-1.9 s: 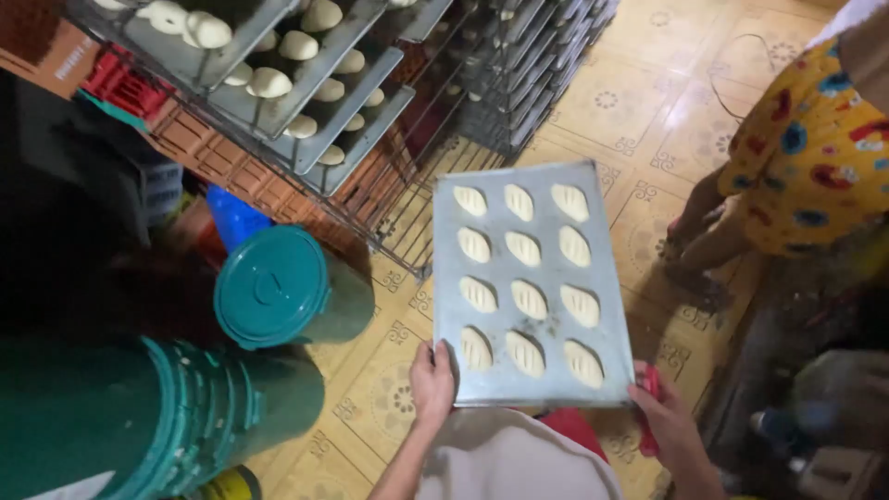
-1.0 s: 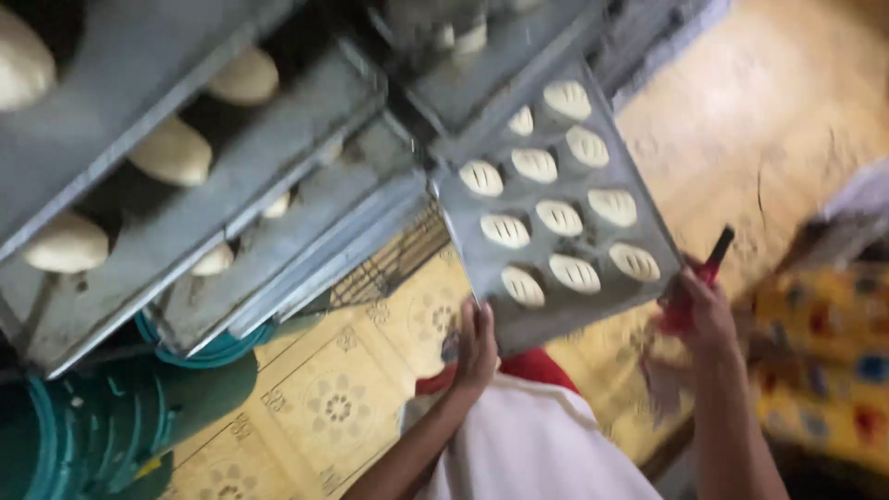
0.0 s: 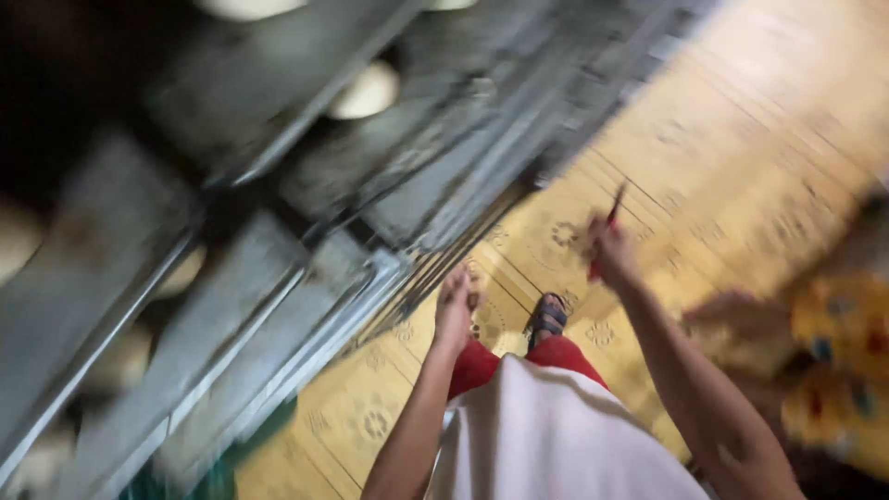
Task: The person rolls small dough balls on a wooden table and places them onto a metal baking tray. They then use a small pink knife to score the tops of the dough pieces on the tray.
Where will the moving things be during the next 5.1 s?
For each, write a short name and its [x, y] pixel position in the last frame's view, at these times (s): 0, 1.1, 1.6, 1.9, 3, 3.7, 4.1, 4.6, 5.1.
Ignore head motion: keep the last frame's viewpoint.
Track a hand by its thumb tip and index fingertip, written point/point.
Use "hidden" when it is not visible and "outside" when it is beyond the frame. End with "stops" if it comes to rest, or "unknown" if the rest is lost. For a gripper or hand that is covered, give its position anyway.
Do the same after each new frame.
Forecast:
small pink knife: [607, 233] outside outside outside outside stops
left hand: [466, 272]/[468, 271] outside outside outside outside outside outside outside outside
right hand: [595, 220]/[596, 231] outside outside outside outside outside outside outside outside

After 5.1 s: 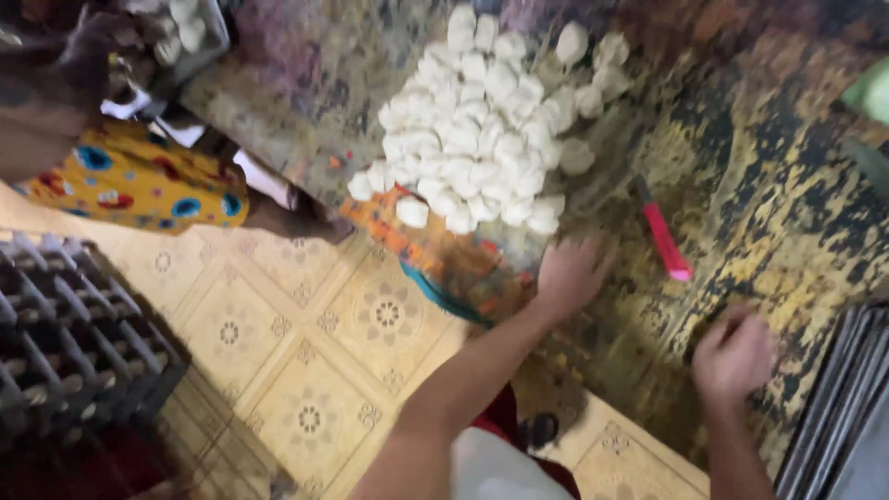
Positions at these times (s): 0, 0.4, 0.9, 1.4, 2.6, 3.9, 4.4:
small dough piece: hidden hidden hidden hidden [653, 261] outside hidden
left hand: [612, 255]/[598, 237] [628, 251]/[609, 224] [608, 268]/[610, 255] [605, 283]/[605, 271] [649, 271]/[654, 239] outside [547, 232]/[547, 227]
right hand: [733, 316]/[736, 326] [739, 313]/[739, 316] [721, 323]/[718, 339] [714, 326]/[718, 333] [759, 277]/[759, 282] outside [682, 320]/[710, 295]

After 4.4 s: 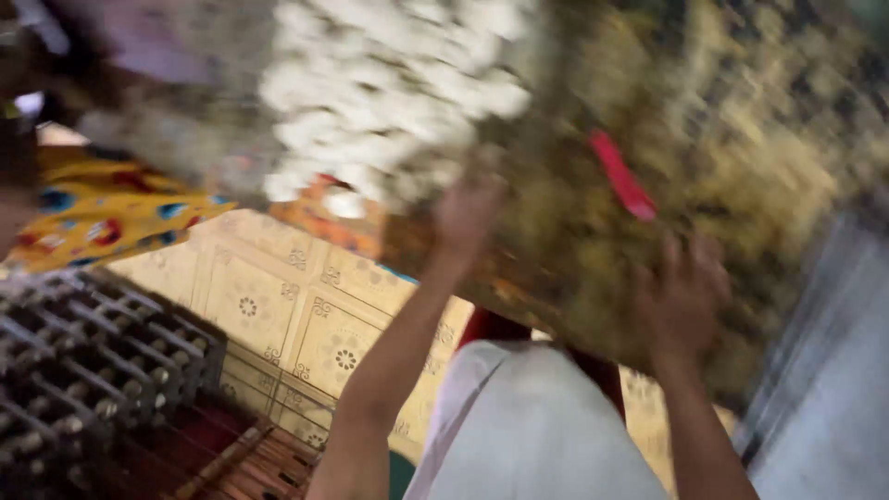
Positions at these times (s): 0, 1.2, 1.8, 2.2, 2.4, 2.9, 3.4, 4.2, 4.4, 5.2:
small dough piece: hidden hidden hidden hidden hidden hidden [691, 291] [682, 254] [680, 246] hidden
left hand: [492, 191]/[492, 184] [532, 247]/[511, 246] [505, 260]/[505, 251] [512, 234]/[508, 231] [541, 201]/[529, 192] [534, 227]/[519, 210] [519, 216]/[515, 202] [563, 218]/[555, 208] [584, 166]/[573, 143] [601, 176]/[599, 146]
right hand: [644, 268]/[671, 237] [654, 295]/[679, 290] [687, 309]/[688, 298] [699, 290]/[697, 284] [698, 249]/[704, 234] [692, 281]/[688, 287] [714, 266]/[719, 284] [692, 250]/[694, 253] [723, 203]/[719, 197] [716, 194]/[721, 203]

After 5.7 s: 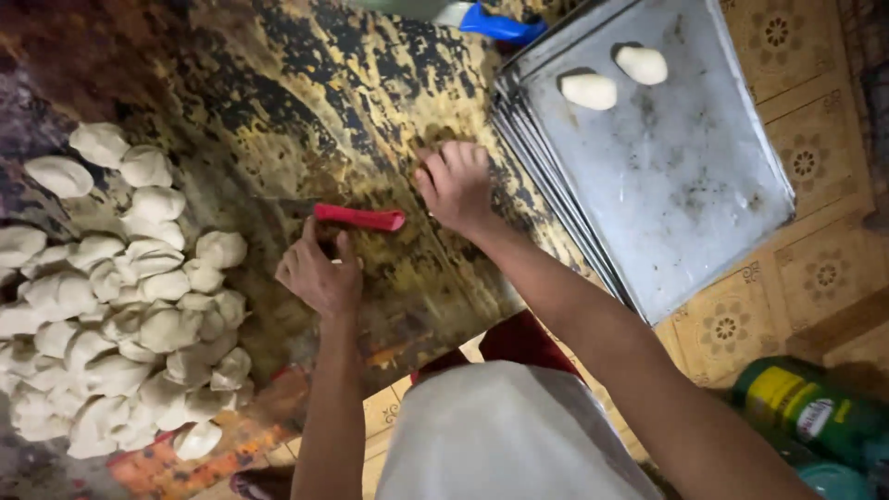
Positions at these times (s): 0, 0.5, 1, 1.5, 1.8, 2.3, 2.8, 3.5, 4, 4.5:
small dough piece: hidden [577, 143] [694, 34] [694, 34] [694, 34] [694, 34] [694, 34] [694, 34] hidden hidden
small dough piece: [347, 262] [380, 301] [555, 193] [619, 143] stops
left hand: [347, 233]/[313, 218] [401, 300]/[390, 296] [604, 193]/[576, 178] [505, 269]/[479, 251] [227, 327]/[150, 345] [200, 378]/[138, 380] [389, 378]/[373, 367] [361, 331]/[373, 339] [334, 324]/[316, 308] [345, 344]/[339, 333]
right hand: [419, 171]/[421, 156] [632, 154]/[627, 122] [683, 140]/[717, 81] [642, 192]/[654, 131] [440, 256]/[441, 222] [427, 255]/[412, 222] [448, 316]/[440, 301] [463, 231]/[470, 213] [439, 231]/[444, 220] [468, 241]/[484, 247]

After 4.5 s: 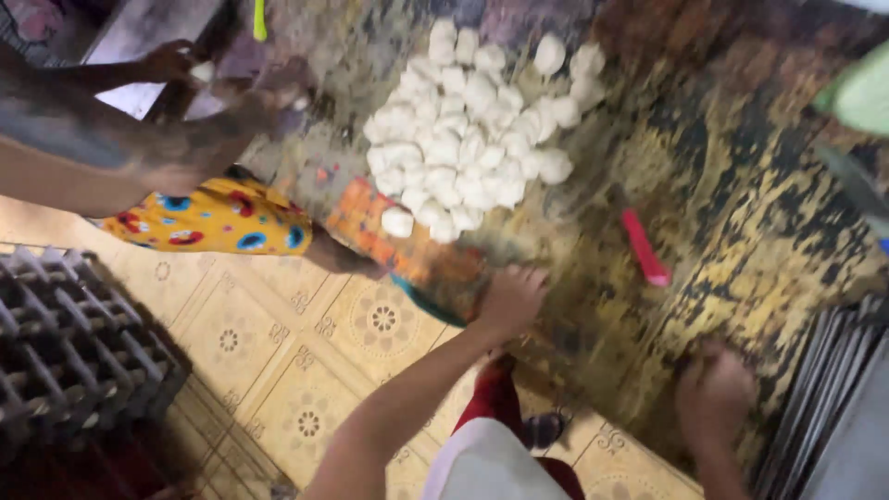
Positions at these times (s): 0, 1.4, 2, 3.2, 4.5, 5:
small dough piece: hidden hidden hidden hidden [829, 428] outside
small dough piece: hidden hidden hidden hidden [593, 326] outside
left hand: [544, 288]/[547, 279] [575, 225]/[575, 198] [577, 257]/[576, 233] [602, 246]/[593, 225] [596, 340]/[590, 316] outside
right hand: [710, 346]/[702, 369] [750, 311]/[752, 315] [711, 317]/[711, 336] [714, 280]/[718, 280] [878, 457]/outside outside

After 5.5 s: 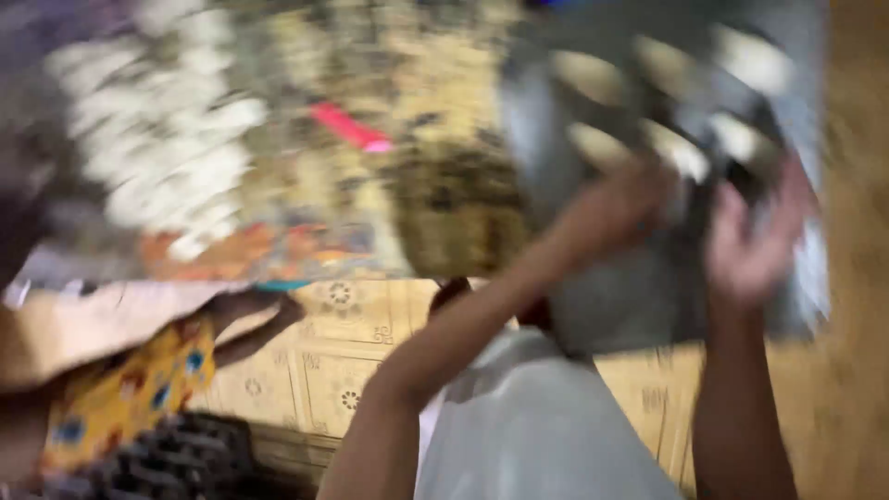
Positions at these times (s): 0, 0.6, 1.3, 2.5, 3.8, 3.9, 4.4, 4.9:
small dough piece: [743, 142] hidden hidden hidden hidden hidden hidden [598, 162]
left hand: [649, 216]/[675, 182] [260, 124]/[263, 111] [342, 277]/[342, 260] [302, 211]/[299, 205] [306, 176]/[293, 168] [315, 198]/[303, 191] [313, 196]/[306, 195] [305, 174]/[292, 164]
right hand: [730, 193]/[788, 169] [395, 193]/[399, 163] [332, 260]/[324, 232] [420, 175]/[435, 169] [450, 154]/[446, 151] [446, 181]/[447, 183] [445, 189]/[450, 195] [417, 158]/[426, 157]

